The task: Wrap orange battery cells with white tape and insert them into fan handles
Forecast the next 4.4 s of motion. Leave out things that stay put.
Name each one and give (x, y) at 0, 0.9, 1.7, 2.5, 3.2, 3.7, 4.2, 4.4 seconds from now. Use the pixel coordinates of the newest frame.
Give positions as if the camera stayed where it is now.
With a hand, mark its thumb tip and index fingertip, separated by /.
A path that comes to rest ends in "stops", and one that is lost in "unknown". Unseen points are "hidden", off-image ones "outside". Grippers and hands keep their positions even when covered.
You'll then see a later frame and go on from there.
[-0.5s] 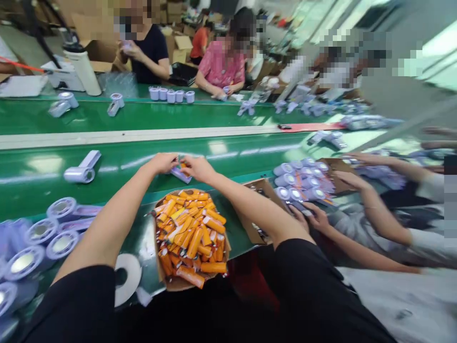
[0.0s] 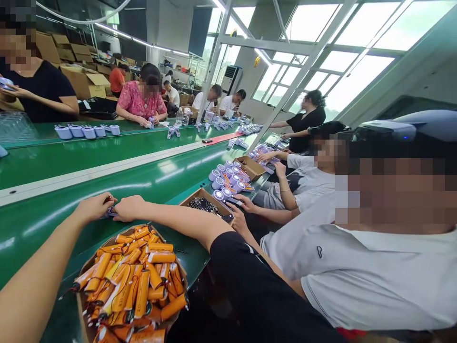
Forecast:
lavender fan housing: (111, 212) (145, 206) stops
lavender fan housing: outside outside outside outside outside outside (73, 229) (77, 228)
orange battery cell: (133, 206) (154, 209) stops
orange battery cell: hidden hidden (162, 330) (159, 309) (190, 237) (176, 244) (180, 216) (111, 208)
right hand: (113, 215)/(120, 216) outside (169, 338)/(159, 328) (152, 319)/(149, 290) (184, 251)/(180, 233) (179, 248)/(181, 226) (175, 219)/(179, 202) (104, 213)/(106, 193)

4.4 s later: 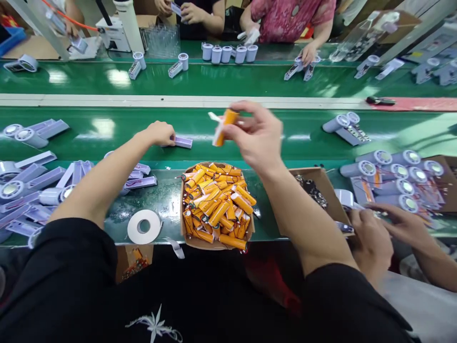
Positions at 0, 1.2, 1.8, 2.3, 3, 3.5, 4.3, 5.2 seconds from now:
white tape roll: (144, 227) (144, 227) (144, 227) (144, 227) (144, 227) (144, 229) (144, 234) (173, 229)
lavender fan housing: (180, 141) (181, 144) (187, 147) (198, 146) (206, 146) (207, 144) (225, 141) (225, 141)
orange battery cell: (225, 128) (194, 143) (202, 143) (210, 144) (211, 144) (220, 143) (234, 142) (234, 142)
left hand: (174, 147)/(172, 144) (186, 136)/(188, 137) (194, 138)/(196, 137) (199, 136)/(199, 137) (203, 136)/(204, 136) (207, 137)/(208, 137) (139, 248)/(150, 239) (160, 239)/(178, 236)
right hand: (220, 129)/(227, 110) (190, 148)/(187, 146) (198, 151)/(195, 147) (202, 140)/(201, 142) (208, 144)/(207, 146) (207, 151)/(208, 149) (188, 272)/(186, 246) (206, 216)/(217, 200)

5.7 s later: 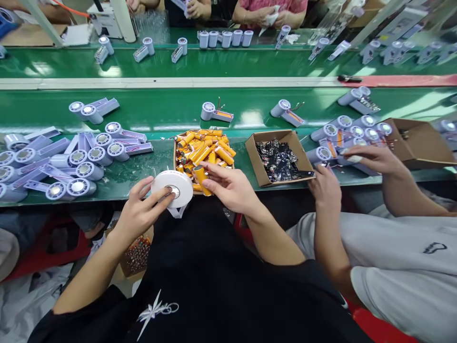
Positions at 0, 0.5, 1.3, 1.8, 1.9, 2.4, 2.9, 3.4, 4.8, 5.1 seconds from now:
white tape roll: (172, 190) (181, 189) (153, 180) (153, 180) (153, 180) (153, 180) (153, 180) (153, 180) (169, 171) (168, 165)
lavender fan housing: (123, 131) (123, 131) (131, 136) (173, 121) (174, 123) (178, 122) (178, 121) (221, 108) stops
orange battery cell: (202, 179) (214, 171) (258, 167) (224, 102) (206, 96) (182, 118) (184, 125) (230, 112) stops
left hand: (160, 198)/(175, 196) (183, 205)/(194, 199) (125, 136)/(130, 135) (163, 123)/(169, 122) (165, 124)/(169, 123) (174, 118)/(175, 117) (178, 114)/(180, 114) (161, 165)/(161, 160) (164, 181)/(171, 177) (170, 178)/(172, 169)
right hand: (199, 183)/(192, 164) (210, 176)/(218, 154) (246, 166)/(261, 151) (211, 98)/(220, 75) (195, 95)/(197, 75) (179, 119)/(175, 110) (181, 127)/(180, 123) (211, 117)/(206, 120) (193, 156)/(193, 156) (196, 156)/(193, 149)

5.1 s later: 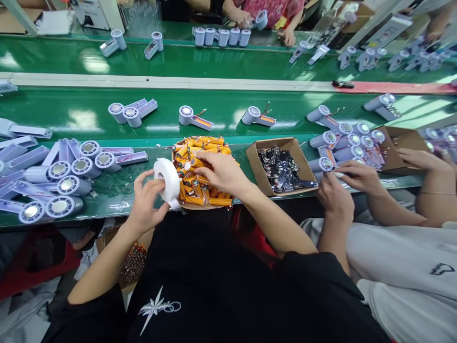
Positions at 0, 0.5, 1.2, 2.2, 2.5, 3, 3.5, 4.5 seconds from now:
white tape roll: (166, 180) (182, 169) (187, 190) (196, 199) (206, 207) (223, 227) (145, 181) (145, 181)
lavender fan housing: (139, 113) (139, 113) (139, 113) (139, 113) (139, 113) (139, 113) (139, 113) (188, 115)
orange battery cell: hidden (214, 155) (235, 158) (227, 191) (240, 192) (245, 180) (286, 170) (196, 117)
left hand: (169, 194)/(171, 186) (183, 187)/(185, 176) (175, 203)/(191, 197) (175, 205)/(200, 208) (191, 214)/(208, 210) (220, 240)/(228, 233) (164, 138)/(163, 134) (191, 115)/(189, 121)
right hand: (196, 168)/(193, 160) (205, 155)/(199, 150) (231, 163)/(231, 150) (229, 209)/(213, 177) (242, 207)/(234, 174) (265, 180)/(262, 165) (285, 170)/(298, 160) (200, 122)/(195, 113)

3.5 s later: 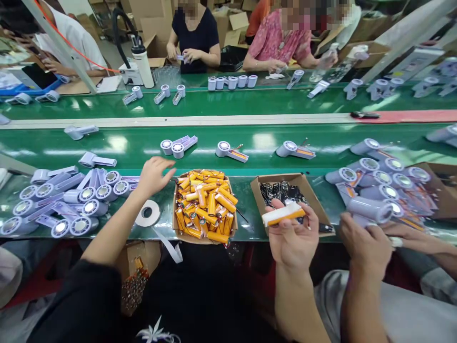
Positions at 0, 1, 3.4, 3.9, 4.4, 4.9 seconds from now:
white tape roll: (147, 212) (147, 212) (153, 212) (153, 222) (166, 213) (163, 215)
lavender fan housing: (183, 147) (198, 157) (223, 158) stops
orange battery cell: (284, 214) (202, 151) (232, 161) stops
left hand: (172, 172)/(172, 167) (200, 150)/(198, 154) (155, 226)/(155, 222) (156, 227)/(157, 226) (164, 225)/(164, 223) (163, 226)/(165, 225)
right hand: (277, 217)/(293, 207) (206, 156)/(203, 149) (171, 266)/(175, 262) (223, 192)/(224, 191) (216, 198)/(215, 193) (211, 187)/(211, 175)

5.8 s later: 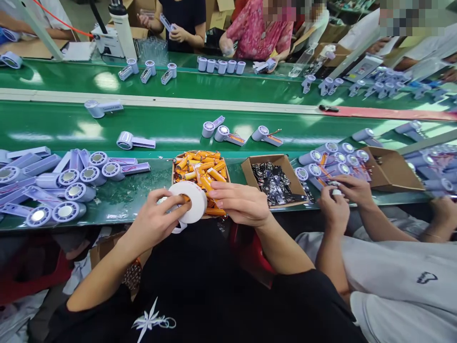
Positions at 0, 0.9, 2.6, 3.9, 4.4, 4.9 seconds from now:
white tape roll: (187, 202) (180, 186) (141, 193) stops
lavender fan housing: (211, 126) (211, 126) hidden (210, 132) (220, 134) (220, 134)
orange battery cell: (206, 185) (221, 186) (239, 119) hidden (227, 140) (227, 140)
left hand: (176, 209)/(191, 206) (167, 202)/(196, 198) unknown
right hand: (217, 207)/(212, 209) (209, 205)/(225, 197) (231, 128)/(232, 113) (213, 142)/(212, 137) (221, 158)/(212, 157) (204, 235)/(197, 229)

